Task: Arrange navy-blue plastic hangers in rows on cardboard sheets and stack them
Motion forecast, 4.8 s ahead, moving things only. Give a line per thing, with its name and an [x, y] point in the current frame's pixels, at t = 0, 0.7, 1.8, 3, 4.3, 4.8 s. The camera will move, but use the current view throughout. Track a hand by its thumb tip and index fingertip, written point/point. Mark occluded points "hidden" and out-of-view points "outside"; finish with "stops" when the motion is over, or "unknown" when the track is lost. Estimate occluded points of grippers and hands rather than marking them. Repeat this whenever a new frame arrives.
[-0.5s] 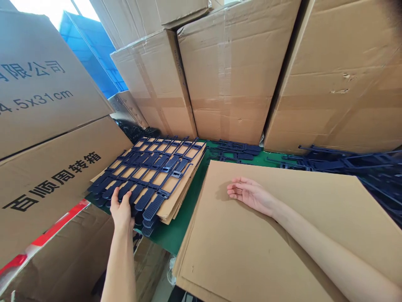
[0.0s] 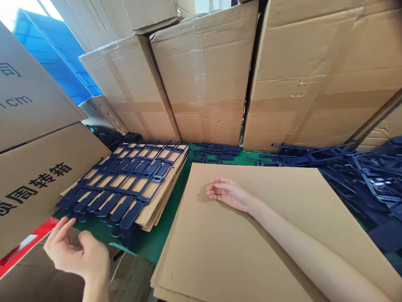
navy-blue plastic hanger: hidden hidden [212, 158] [208, 159] [207, 180] [199, 189]
right hand: [214, 186]/[214, 183] [223, 179]/[220, 174] [218, 162]/[219, 162] [216, 158]/[212, 157] [214, 167]/[215, 168] [223, 161]/[223, 166]

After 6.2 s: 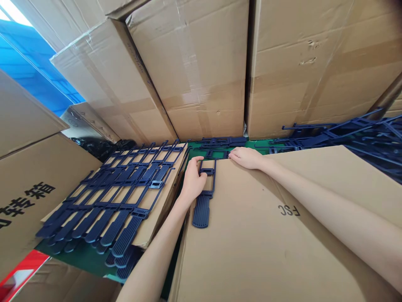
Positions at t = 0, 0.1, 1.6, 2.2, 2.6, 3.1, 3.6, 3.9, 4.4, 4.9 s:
navy-blue plastic hanger: hidden hidden [226, 143] [226, 143] [226, 143] [227, 146] [232, 133] [212, 172] [214, 181] [217, 176]
left hand: [201, 175]/[204, 160] [200, 177]/[204, 160] [202, 175]/[204, 160] [201, 173]/[203, 160] [202, 173]/[203, 159] [202, 172]/[204, 158] [201, 162]/[197, 151] [189, 152]/[192, 149] [201, 156]/[198, 154] [197, 157]/[195, 151]
right hand: [231, 154]/[232, 162] [231, 154]/[232, 162] [238, 151]/[244, 154] [240, 155]/[238, 151] [241, 157]/[239, 148] [238, 149]/[237, 148] [234, 132]/[238, 129] [211, 166]/[216, 165] [212, 156]/[211, 145] [215, 153]/[210, 150]

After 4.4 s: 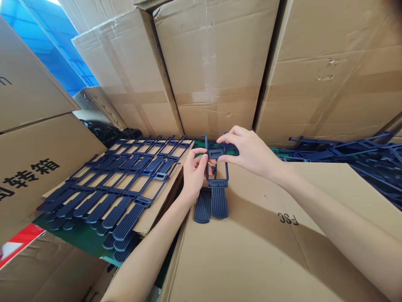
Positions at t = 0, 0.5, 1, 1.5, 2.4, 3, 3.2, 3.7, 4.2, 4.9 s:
navy-blue plastic hanger: [218, 180] [222, 176] [224, 292] [209, 284] [194, 275] [201, 273] [196, 271] [198, 273] stops
left hand: [210, 154]/[206, 152] [204, 154]/[203, 149] [207, 171]/[212, 159] [208, 172]/[215, 165] [208, 171]/[216, 168] [209, 169]/[216, 168] [208, 167]/[215, 167] [208, 167]/[215, 166] [209, 168]/[215, 167] [209, 163]/[216, 159]
right hand: [220, 156]/[220, 145] [224, 153]/[219, 150] [213, 237]/[216, 233] [209, 232]/[212, 231] [206, 229]/[207, 224] [203, 232]/[202, 220] [201, 230]/[204, 218] [208, 233]/[204, 219] [274, 158]/[274, 158] [283, 154]/[282, 155]

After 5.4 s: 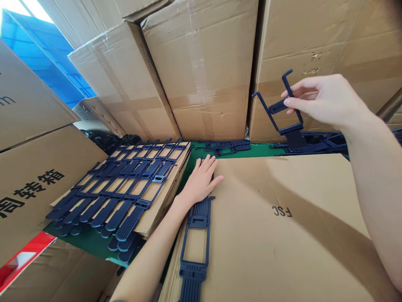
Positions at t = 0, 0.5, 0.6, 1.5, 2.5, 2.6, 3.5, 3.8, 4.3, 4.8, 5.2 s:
navy-blue plastic hanger: [291, 128] [246, 189] [249, 191] [239, 194] [234, 187] [233, 187] [227, 190] stops
left hand: [223, 177]/[221, 161] [216, 178]/[219, 162] [216, 178]/[220, 163] [222, 175]/[226, 162] [233, 188]/[222, 166] unknown
right hand: [285, 103]/[283, 100] [231, 160]/[235, 155] [233, 164]/[241, 163] [238, 177]/[245, 172] [229, 170]/[235, 166] [229, 170]/[235, 167] [218, 195]/[214, 194] [221, 280]/[206, 269] [204, 276]/[205, 254] [201, 273]/[202, 250] [202, 273]/[202, 251]

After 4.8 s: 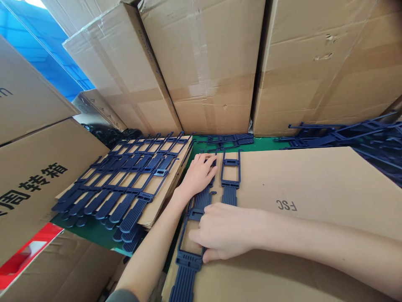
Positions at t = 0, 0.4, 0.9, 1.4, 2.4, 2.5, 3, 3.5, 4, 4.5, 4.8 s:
navy-blue plastic hanger: hidden hidden hidden [329, 130] [329, 130] [329, 130] [329, 131] [268, 135] [240, 188] [224, 192] [229, 195]
left hand: [216, 167]/[219, 158] [217, 168]/[218, 158] [216, 169]/[218, 157] [216, 169]/[217, 157] [216, 168]/[218, 157] [216, 168]/[218, 157] [216, 168]/[218, 157] [215, 158]/[218, 144] [224, 162]/[231, 158] [228, 167]/[228, 166] [227, 168]/[222, 169]
right hand: [204, 264]/[204, 242] [205, 264]/[205, 243] [203, 230]/[203, 222] [235, 158]/[236, 159] [249, 136]/[245, 136] [266, 129]/[264, 126] [302, 121]/[301, 118] [278, 89]/[284, 85] [228, 135]/[234, 136] [224, 165]/[216, 163] [223, 163]/[218, 163]

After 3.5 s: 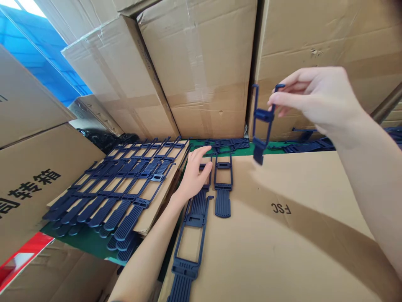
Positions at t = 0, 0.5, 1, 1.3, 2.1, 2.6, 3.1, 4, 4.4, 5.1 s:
navy-blue plastic hanger: [261, 141] [233, 194] [218, 198] [223, 200] [255, 224] [244, 249] [220, 256] [223, 270] [223, 269] [228, 275]
left hand: [212, 163]/[214, 149] [220, 167]/[227, 162] [224, 172]/[224, 170] [223, 173]/[219, 173] [223, 189]/[232, 177] [209, 170]/[217, 163] [209, 171]/[216, 165] [222, 181]/[228, 175] [216, 175]/[222, 168] [216, 175]/[221, 168]
right hand: [269, 98]/[275, 95] [223, 141]/[229, 142] [220, 170]/[212, 168] [219, 168]/[214, 168] [250, 176]/[246, 176] [237, 201]/[229, 206] [226, 205]/[225, 210] [237, 223]/[232, 222] [232, 226]/[234, 219] [234, 224]/[234, 219]

